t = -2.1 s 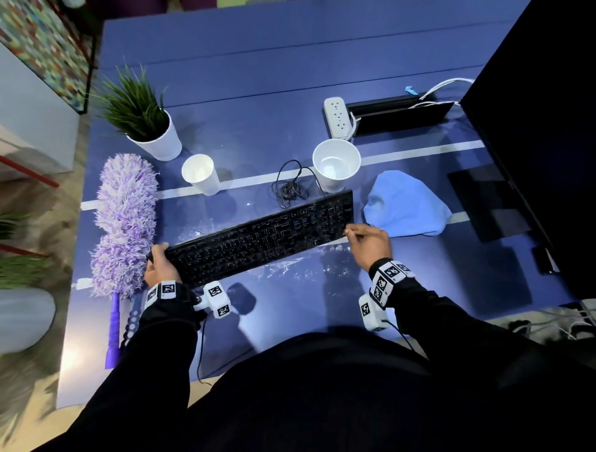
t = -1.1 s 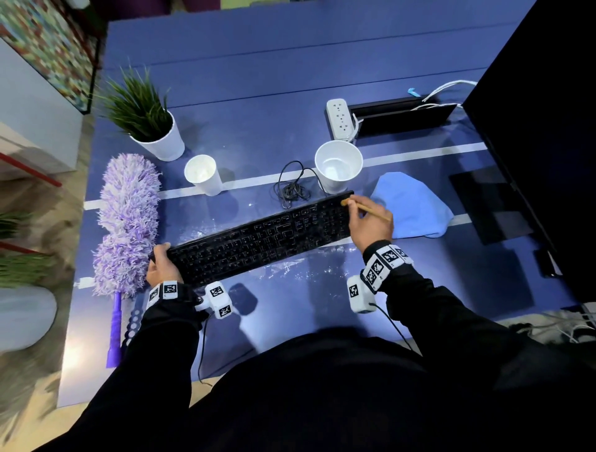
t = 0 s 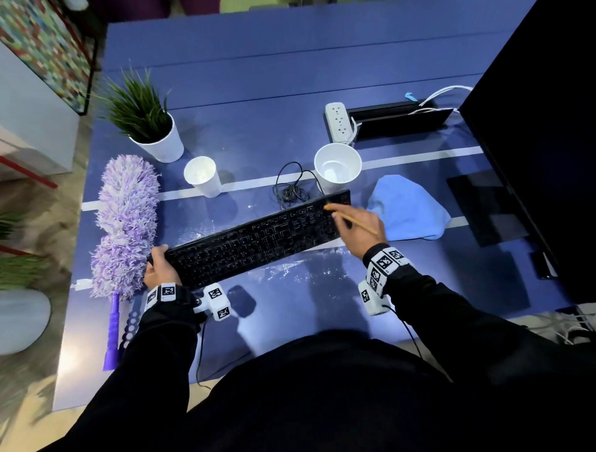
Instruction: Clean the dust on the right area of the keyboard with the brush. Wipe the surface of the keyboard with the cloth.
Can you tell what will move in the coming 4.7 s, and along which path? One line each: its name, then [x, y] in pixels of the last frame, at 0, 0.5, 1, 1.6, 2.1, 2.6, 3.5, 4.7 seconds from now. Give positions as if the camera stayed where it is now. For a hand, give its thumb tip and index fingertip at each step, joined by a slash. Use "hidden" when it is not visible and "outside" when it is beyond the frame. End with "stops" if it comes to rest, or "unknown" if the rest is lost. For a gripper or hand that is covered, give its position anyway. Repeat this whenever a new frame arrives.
black keyboard: [258, 240] [259, 241] [258, 241] [258, 241] [259, 240] [257, 241] [269, 256] [263, 256]
thin wooden brush: [353, 221] [357, 226] [354, 218] [364, 227] [360, 232] [364, 229] [385, 243] [392, 241]
light blue cloth: [407, 209] [407, 209] [407, 209] [407, 209] [407, 209] [407, 209] [407, 209] [393, 206]
left hand: [166, 244]/[173, 258] [167, 244]/[172, 258] [157, 245]/[166, 256] [167, 245]/[173, 257] [167, 245]/[175, 258] [167, 244]/[173, 254] [173, 242]/[174, 265] [175, 268]/[174, 273]
right hand: [338, 212]/[331, 206] [336, 220]/[332, 217] [337, 213]/[335, 211] [343, 221]/[339, 220] [346, 230]/[341, 229] [347, 231]/[345, 236] [390, 265]/[400, 258] [401, 218]/[415, 207]

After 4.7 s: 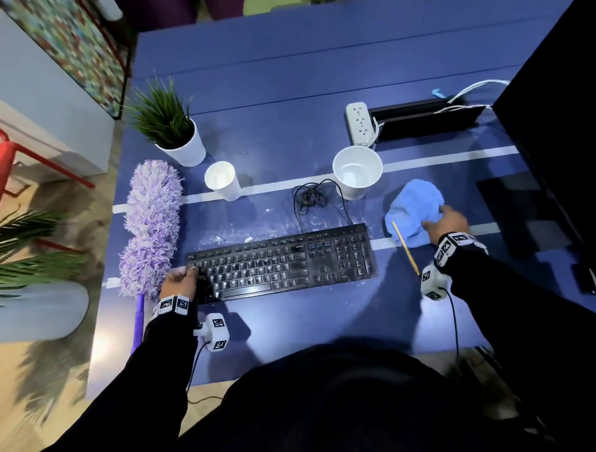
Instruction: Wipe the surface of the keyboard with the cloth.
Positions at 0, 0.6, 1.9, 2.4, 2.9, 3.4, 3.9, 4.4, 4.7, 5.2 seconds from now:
light blue cloth: [415, 212] [378, 203] [346, 235] [368, 259] [355, 262] [358, 251] [360, 246] [277, 255] [284, 247] [223, 266]
left hand: [195, 270]/[194, 274] [247, 249]/[230, 240] [281, 283]/[268, 239] [283, 283]/[269, 239] [281, 282]/[268, 239] [281, 282]/[268, 239] [233, 293]/[221, 243] [208, 302]/[205, 258] [207, 303]/[195, 251] [206, 303]/[179, 243]
right hand: [424, 224]/[440, 212] [389, 202]/[399, 180] [338, 247]/[327, 230] [373, 279]/[354, 258] [348, 282]/[338, 261] [360, 266]/[345, 239] [362, 255]/[363, 232] [262, 262]/[258, 244] [275, 256]/[268, 231] [209, 279]/[194, 264]

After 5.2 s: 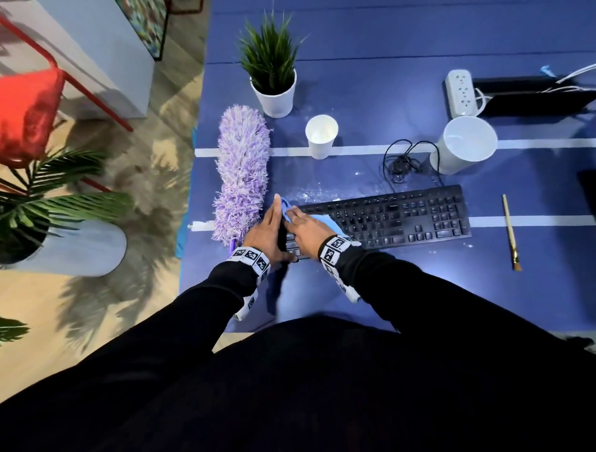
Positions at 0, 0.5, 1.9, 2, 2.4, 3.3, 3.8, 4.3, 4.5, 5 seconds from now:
black keyboard: [374, 222] [374, 222] [374, 222] [374, 222] [374, 222] [374, 222] [378, 221] [385, 250] [375, 251] [399, 246]
light blue cloth: [319, 224] [369, 231] [422, 240] [413, 239] [321, 248] outside [586, 219] [586, 219] [586, 219] [549, 210]
left hand: [296, 258]/[278, 195] [288, 258]/[290, 207] [286, 260]/[290, 211] [287, 260]/[290, 211] [283, 250]/[289, 202] [308, 241]/[289, 209] [299, 226]/[269, 217] [302, 227]/[274, 243] [315, 224]/[275, 240] [469, 207]/[462, 198]
right hand: [301, 235]/[285, 219] [359, 237]/[339, 223] [424, 254]/[409, 237] [411, 251]/[398, 230] [305, 256]/[285, 236] outside [489, 209]/[487, 204] [465, 241]/[487, 259] [500, 230]/[498, 235] [533, 229]/[554, 223]

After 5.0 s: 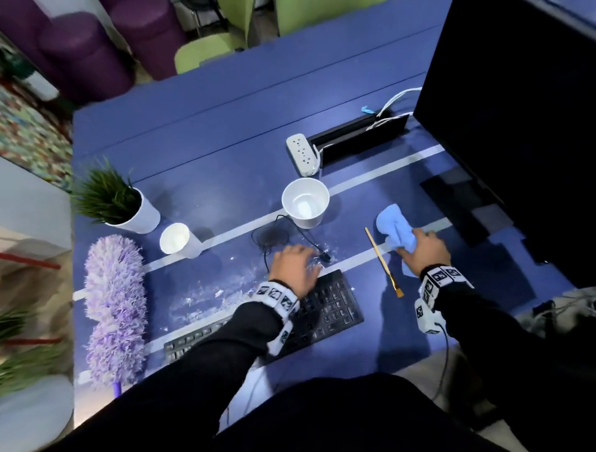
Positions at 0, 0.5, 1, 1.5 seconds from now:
thin wooden brush: [383, 262] [354, 230] [318, 191] hidden
light blue cloth: [399, 232] [397, 236] [390, 229] [301, 189]
left hand: [318, 265]/[314, 255] [382, 252]/[369, 251] [318, 185]/[312, 189] [288, 193]/[285, 189]
right hand: [398, 252]/[414, 238] [400, 251]/[409, 248] [395, 225]/[403, 225] [312, 188]/[316, 185]

